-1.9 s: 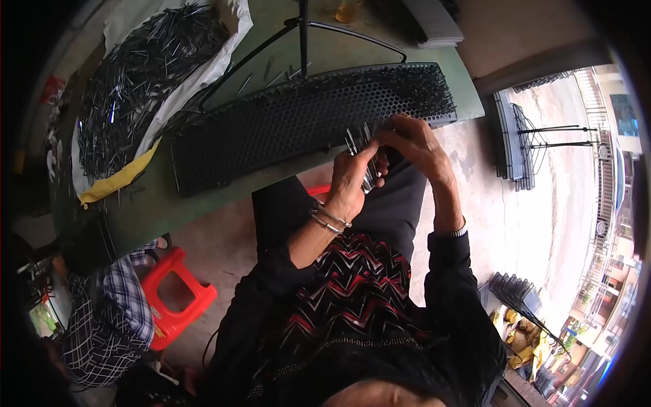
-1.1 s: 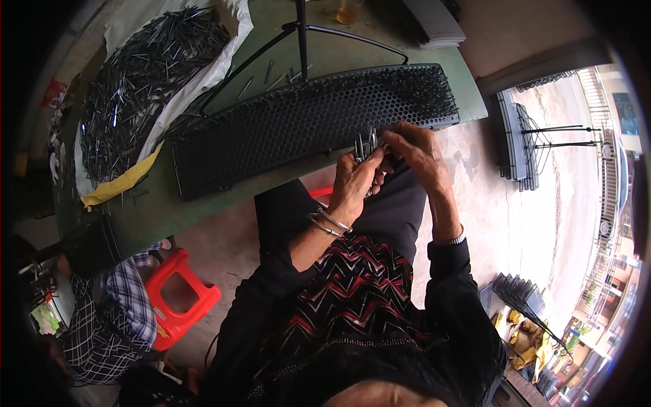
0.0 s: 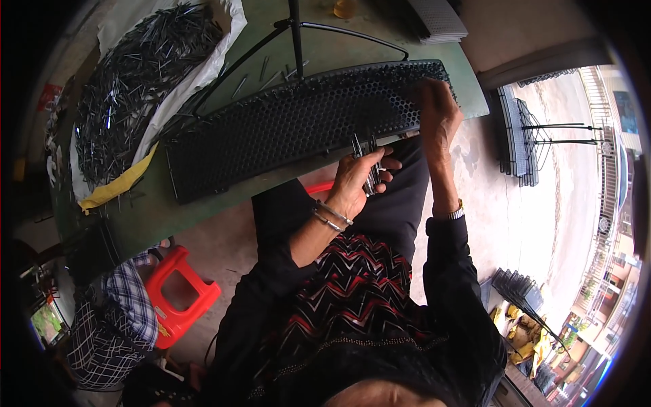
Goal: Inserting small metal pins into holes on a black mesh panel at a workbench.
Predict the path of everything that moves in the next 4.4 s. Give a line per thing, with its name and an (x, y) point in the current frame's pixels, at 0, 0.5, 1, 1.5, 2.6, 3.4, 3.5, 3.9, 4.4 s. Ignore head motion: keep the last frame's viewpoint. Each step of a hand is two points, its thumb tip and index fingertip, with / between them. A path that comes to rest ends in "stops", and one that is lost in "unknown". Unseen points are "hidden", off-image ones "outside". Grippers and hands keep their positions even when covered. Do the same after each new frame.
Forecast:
left hand: (382, 148)/(391, 148) (379, 145)/(386, 148) (379, 147)/(391, 148) (377, 147)/(382, 150) (386, 149)/(388, 156) (375, 141)/(383, 145) (372, 140)/(381, 145) (375, 140)/(381, 150) (372, 142)/(375, 151)
right hand: (425, 85)/(423, 80) (422, 83)/(421, 79) (421, 83)/(419, 79) (414, 84)/(413, 80) (384, 139)/(389, 134) (431, 98)/(432, 93) (429, 96)/(429, 92) (417, 100)/(419, 95) (406, 102)/(408, 95)

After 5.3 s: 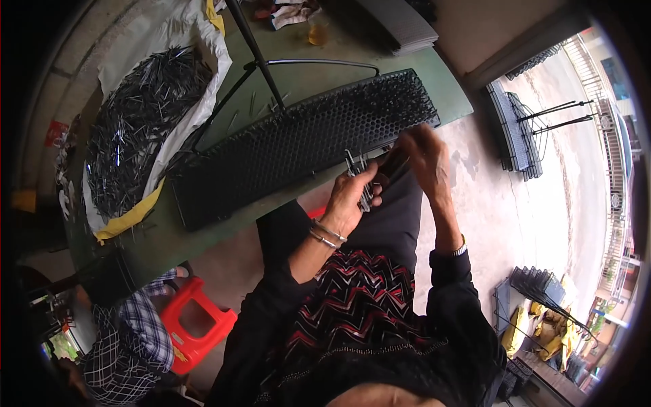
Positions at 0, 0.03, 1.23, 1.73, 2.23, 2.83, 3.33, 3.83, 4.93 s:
left hand: (376, 161)/(382, 164) (372, 158)/(379, 162) (380, 168)/(388, 168) (387, 171)/(391, 174) (368, 161)/(374, 163) (384, 168)/(385, 164) (364, 161)/(371, 161) (378, 165)/(382, 167) (382, 165)/(384, 170)
right hand: (398, 140)/(397, 139) (401, 134)/(401, 132) (405, 110)/(404, 107) (385, 152)/(384, 150) (404, 112)/(406, 109) (389, 156)/(387, 153) (418, 113)/(418, 110) (412, 112)/(412, 110) (389, 154)/(389, 157)

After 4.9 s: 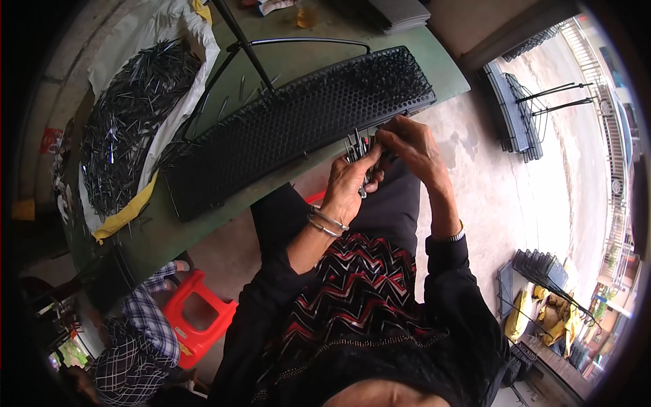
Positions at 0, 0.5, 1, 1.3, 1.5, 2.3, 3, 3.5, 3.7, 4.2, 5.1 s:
bunch of small metal pins: (360, 160) (351, 161) (351, 159) (351, 159) (352, 160) (351, 161) (351, 162) (348, 161) (341, 160) (344, 159) (338, 157)
left hand: (377, 145)/(380, 149) (359, 141)/(366, 145) (363, 142)/(369, 145) (363, 144)/(369, 143) (364, 146)/(372, 146) (367, 149)/(372, 147) (366, 147)/(372, 145) (367, 148)/(370, 147) (359, 143)/(365, 145) (349, 138)/(356, 139) (350, 139)/(354, 142)
right hand: (384, 133)/(385, 137) (422, 93)/(423, 92) (414, 95)/(417, 95) (413, 95)/(417, 94) (414, 94)/(416, 93) (409, 90)/(412, 90) (403, 95)/(408, 94) (375, 138)/(373, 139) (373, 133)/(370, 136) (377, 73)/(378, 71) (366, 68)/(367, 66)

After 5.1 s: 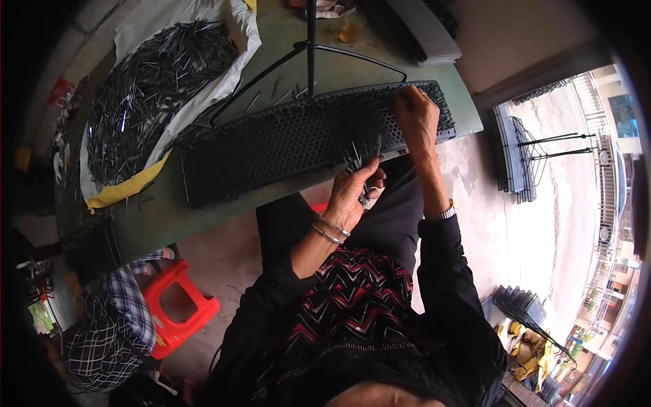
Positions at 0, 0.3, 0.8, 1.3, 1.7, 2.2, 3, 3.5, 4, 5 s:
right hand: (401, 96)/(402, 94) (395, 103)/(396, 98) (393, 107)/(397, 99) (385, 146)/(385, 150) (390, 143)/(389, 146) (391, 146)/(391, 147) (413, 105)/(415, 103) (404, 106)/(408, 104) (406, 103)/(406, 100) (401, 100)/(404, 99)

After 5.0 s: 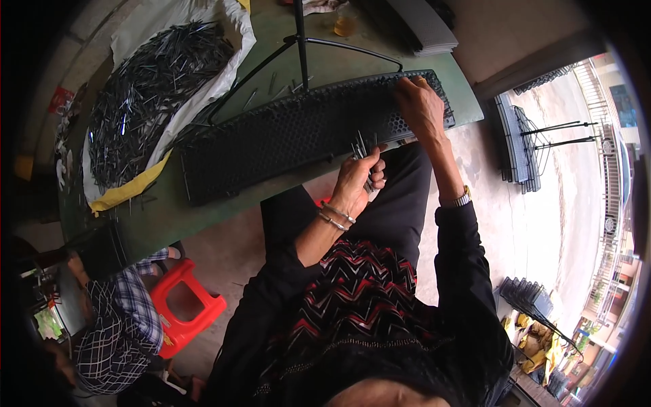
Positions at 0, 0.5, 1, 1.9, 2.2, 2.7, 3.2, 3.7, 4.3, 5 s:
left hand: (380, 147)/(386, 150) (377, 146)/(382, 150) (386, 153)/(390, 155) (383, 146)/(387, 149) (392, 156)/(394, 160) (379, 149)/(385, 154) (375, 147)/(383, 152) (378, 151)/(387, 154) stops
right hand: (397, 91)/(401, 89) (400, 98)/(400, 89) (400, 138)/(398, 142) (407, 114)/(409, 109) (396, 148)/(397, 152) (429, 116)/(427, 117) (428, 110)/(430, 109) stops

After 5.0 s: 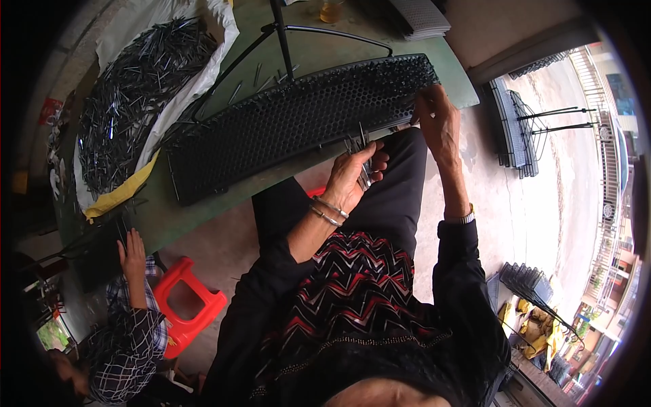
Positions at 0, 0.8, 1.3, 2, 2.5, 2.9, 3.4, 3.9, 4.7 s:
bunch of small metal pins: (360, 159) (359, 141) (360, 146) (359, 149) (364, 156) (355, 148) (357, 153) stops
left hand: (372, 142)/(381, 145) (377, 134)/(381, 142) (374, 136)/(380, 143) (378, 142)/(382, 150) (382, 157)/(386, 155) (374, 142)/(382, 151) (371, 138)/(380, 143) (365, 138)/(375, 142) (374, 142)/(381, 147)
right hand: (421, 98)/(422, 95) (390, 136)/(392, 134) (384, 133)/(383, 140) (391, 131)/(388, 137) (393, 143)/(392, 147) (407, 134)/(406, 137) (420, 99)/(422, 97) (415, 98)/(414, 96) (409, 106)/(414, 97)

